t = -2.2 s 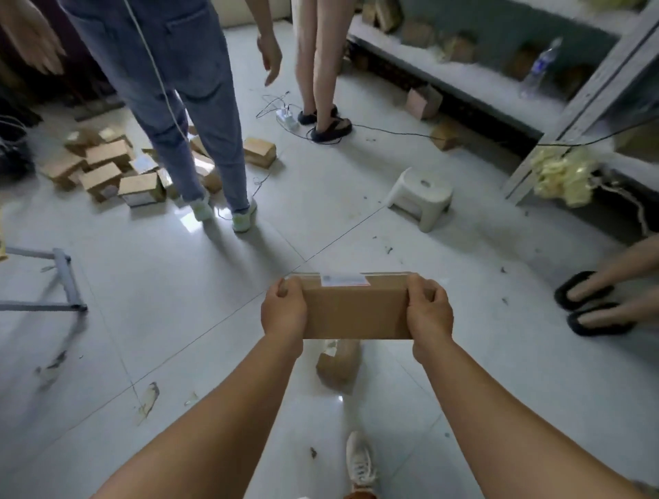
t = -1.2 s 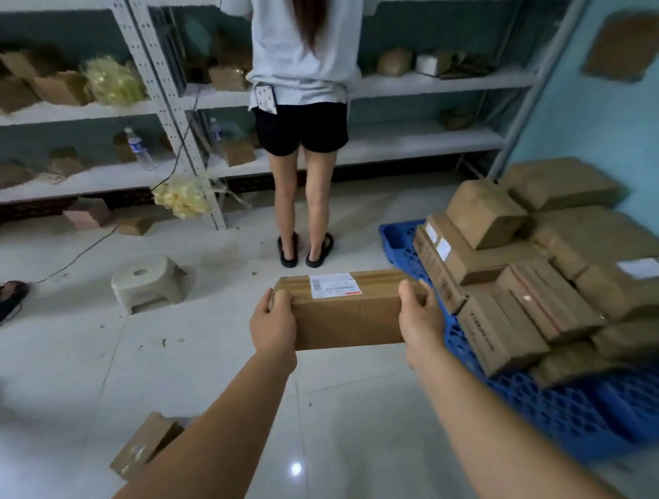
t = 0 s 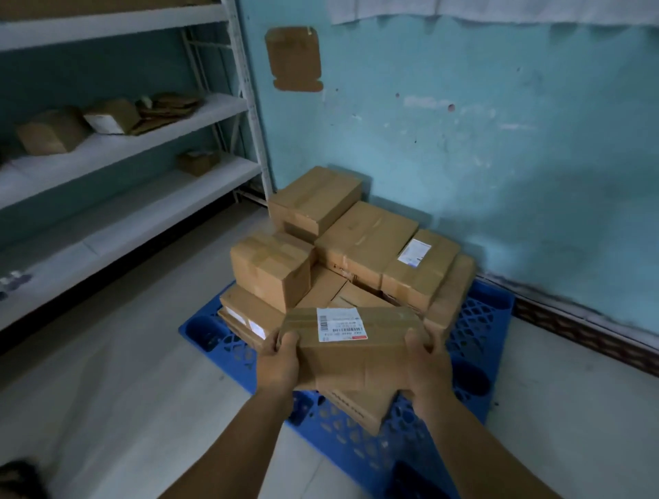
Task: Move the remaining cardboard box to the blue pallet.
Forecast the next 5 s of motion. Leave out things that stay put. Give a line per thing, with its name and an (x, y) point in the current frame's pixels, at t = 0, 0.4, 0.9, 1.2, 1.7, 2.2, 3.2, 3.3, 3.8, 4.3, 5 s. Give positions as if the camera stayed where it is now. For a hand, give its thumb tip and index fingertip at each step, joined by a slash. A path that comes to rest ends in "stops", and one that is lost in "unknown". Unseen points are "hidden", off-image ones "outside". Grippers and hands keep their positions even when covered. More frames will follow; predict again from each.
cardboard box with white and red shipping label: (353, 347) (357, 300) (369, 293) (373, 297) (374, 294) (368, 296) (368, 296) (368, 296) hidden hidden hidden
left hand: (289, 333)/(283, 325) (311, 284)/(312, 277) (332, 282)/(328, 272) (341, 287)/(337, 275) (345, 284)/(336, 273) (325, 279)/(314, 278) (57, 454)/(51, 463) outside unknown
right hand: (405, 329)/(414, 321) (392, 310)/(407, 310) (389, 310)/(406, 307) (393, 309)/(401, 309) (386, 308)/(400, 307) (373, 287)/(385, 292) (138, 376)/(153, 361) (98, 419)/(114, 399) outside unknown

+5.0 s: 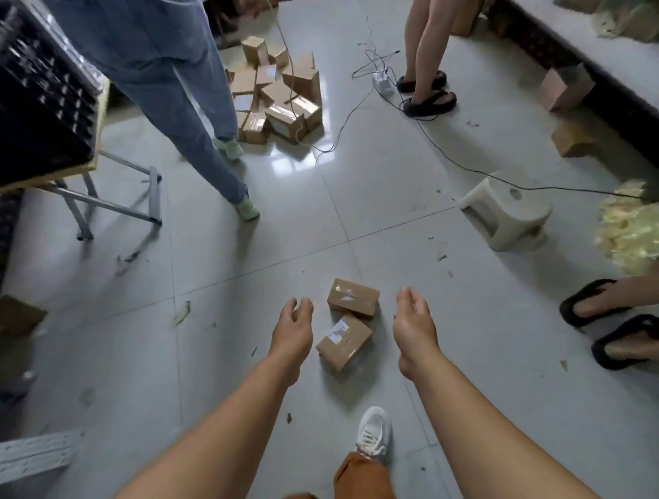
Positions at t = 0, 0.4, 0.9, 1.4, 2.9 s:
small cardboard box with torn label scraps: (353, 297) (353, 297) (355, 300) (356, 300) outside
left hand: (304, 296)/(296, 298) (324, 276)/(314, 277) (337, 279)/(326, 278) (341, 283)/(335, 280) (652, 446)/(621, 407)
right hand: (405, 289)/(410, 288) (391, 283)/(397, 286) (376, 291)/(383, 294) (376, 293)/(381, 294) outside

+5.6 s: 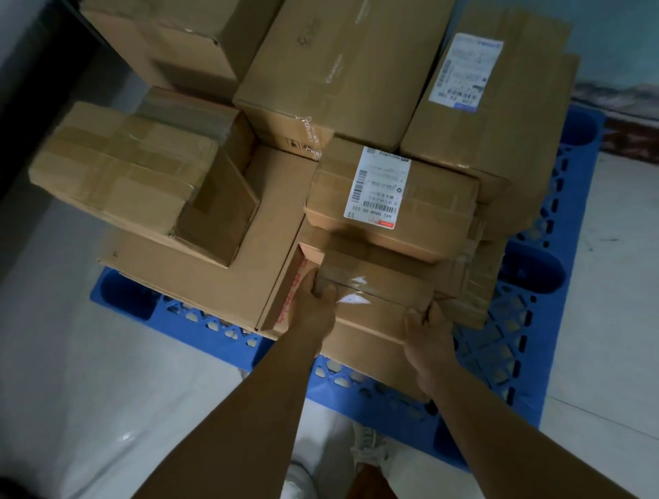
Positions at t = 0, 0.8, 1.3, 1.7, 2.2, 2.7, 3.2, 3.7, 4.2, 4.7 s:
small cardboard box with torn label scraps: (373, 293) (363, 305) stops
left hand: (330, 289)/(332, 267) (152, 482)/(152, 411) unknown
right hand: (410, 307)/(410, 299) (371, 434)/(380, 380) unknown

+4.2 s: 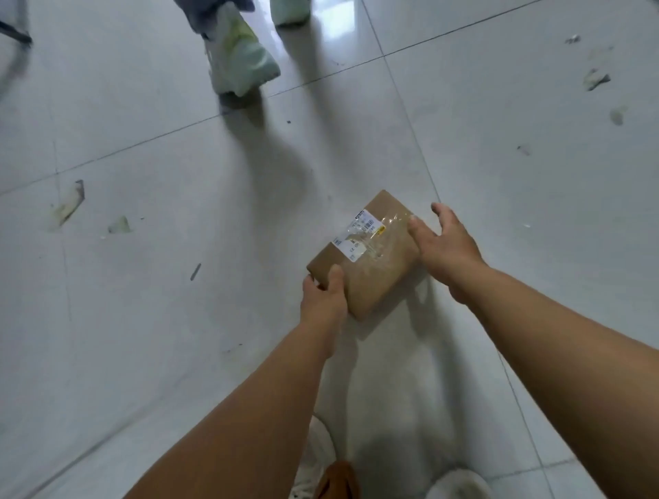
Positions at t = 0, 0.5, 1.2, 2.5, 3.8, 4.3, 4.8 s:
left hand: (334, 265)/(318, 273) (329, 257)/(322, 251) unknown
right hand: (412, 211)/(435, 197) (421, 225)/(435, 207) unknown

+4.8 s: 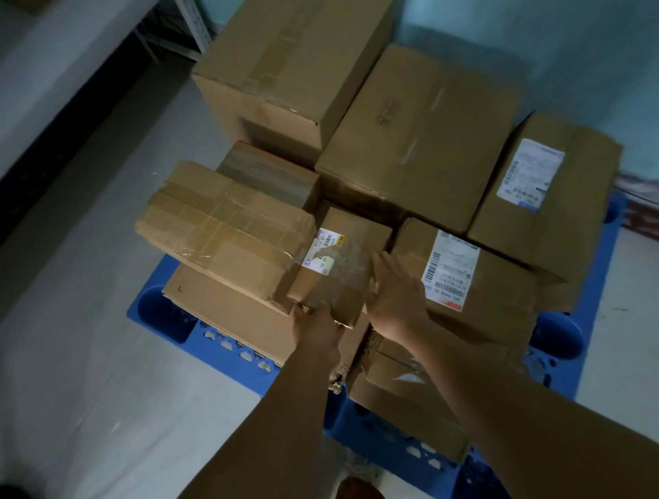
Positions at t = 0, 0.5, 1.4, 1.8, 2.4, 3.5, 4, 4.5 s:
small cardboard box with torn label scraps: (407, 376) (407, 376) (407, 376) (424, 373) (426, 366) stops
small cardboard box with white and yellow label: (340, 264) (352, 240) stops
left hand: (325, 306)/(314, 293) (340, 288)/(327, 293) (289, 314)/(266, 321) (393, 364)/(361, 353) (370, 377)/(368, 390) (339, 392)/(353, 416) unknown
right hand: (359, 292)/(370, 249) (384, 296)/(402, 256) (390, 345)/(432, 331) (456, 405)/(482, 394) (493, 414)/(496, 415) (477, 429)/(454, 424) unknown

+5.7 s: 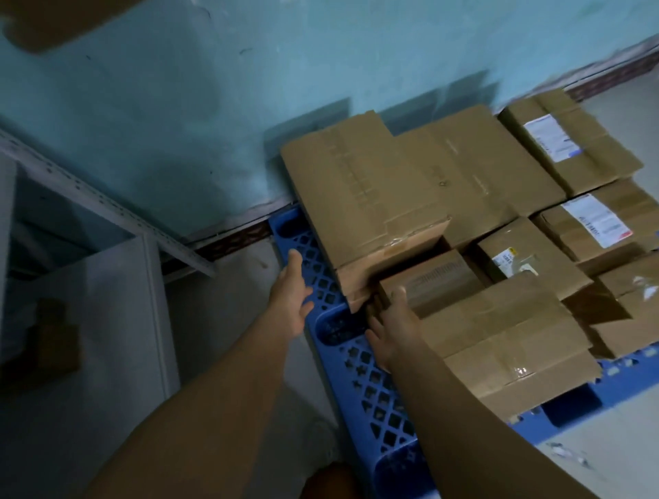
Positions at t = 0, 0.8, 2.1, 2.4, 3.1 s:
left hand: (296, 249)/(298, 263) (325, 208)/(319, 213) (320, 264)/(326, 280) (380, 317)/(377, 333) (403, 320)/(426, 346)
right hand: (392, 289)/(383, 305) (369, 274)/(347, 276) (387, 376)/(392, 377) (490, 438)/(480, 441) (513, 399)/(484, 404)

